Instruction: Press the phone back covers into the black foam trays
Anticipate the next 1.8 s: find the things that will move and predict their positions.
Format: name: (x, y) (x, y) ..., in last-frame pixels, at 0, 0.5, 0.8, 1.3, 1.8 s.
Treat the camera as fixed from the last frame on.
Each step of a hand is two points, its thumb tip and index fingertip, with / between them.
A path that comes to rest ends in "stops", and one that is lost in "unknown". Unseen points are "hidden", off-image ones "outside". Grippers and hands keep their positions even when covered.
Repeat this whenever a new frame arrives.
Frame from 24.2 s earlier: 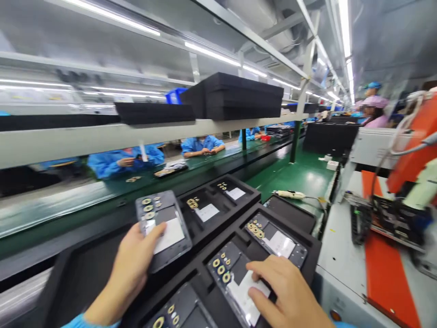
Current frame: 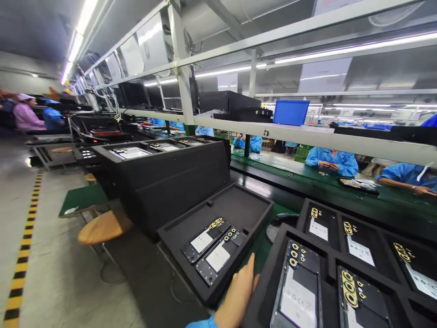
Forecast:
black corded electric screwdriver: hidden hidden (301, 199) (343, 216) hidden
left hand: (256, 277)/(253, 258) (282, 195)/(282, 206) (315, 153)/(311, 163) (408, 86)/(420, 102) unknown

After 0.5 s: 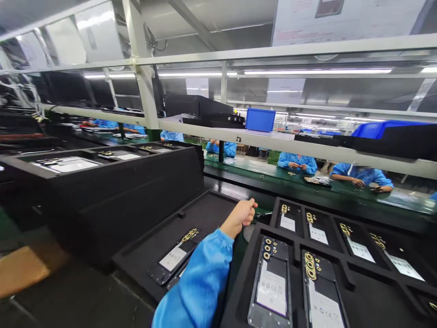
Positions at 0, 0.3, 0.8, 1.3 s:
black corded electric screwdriver: hidden (271, 198) (296, 206) outside
left hand: (256, 196)/(256, 207) (280, 157)/(278, 166) (328, 113)/(331, 125) (436, 212)/(411, 244)

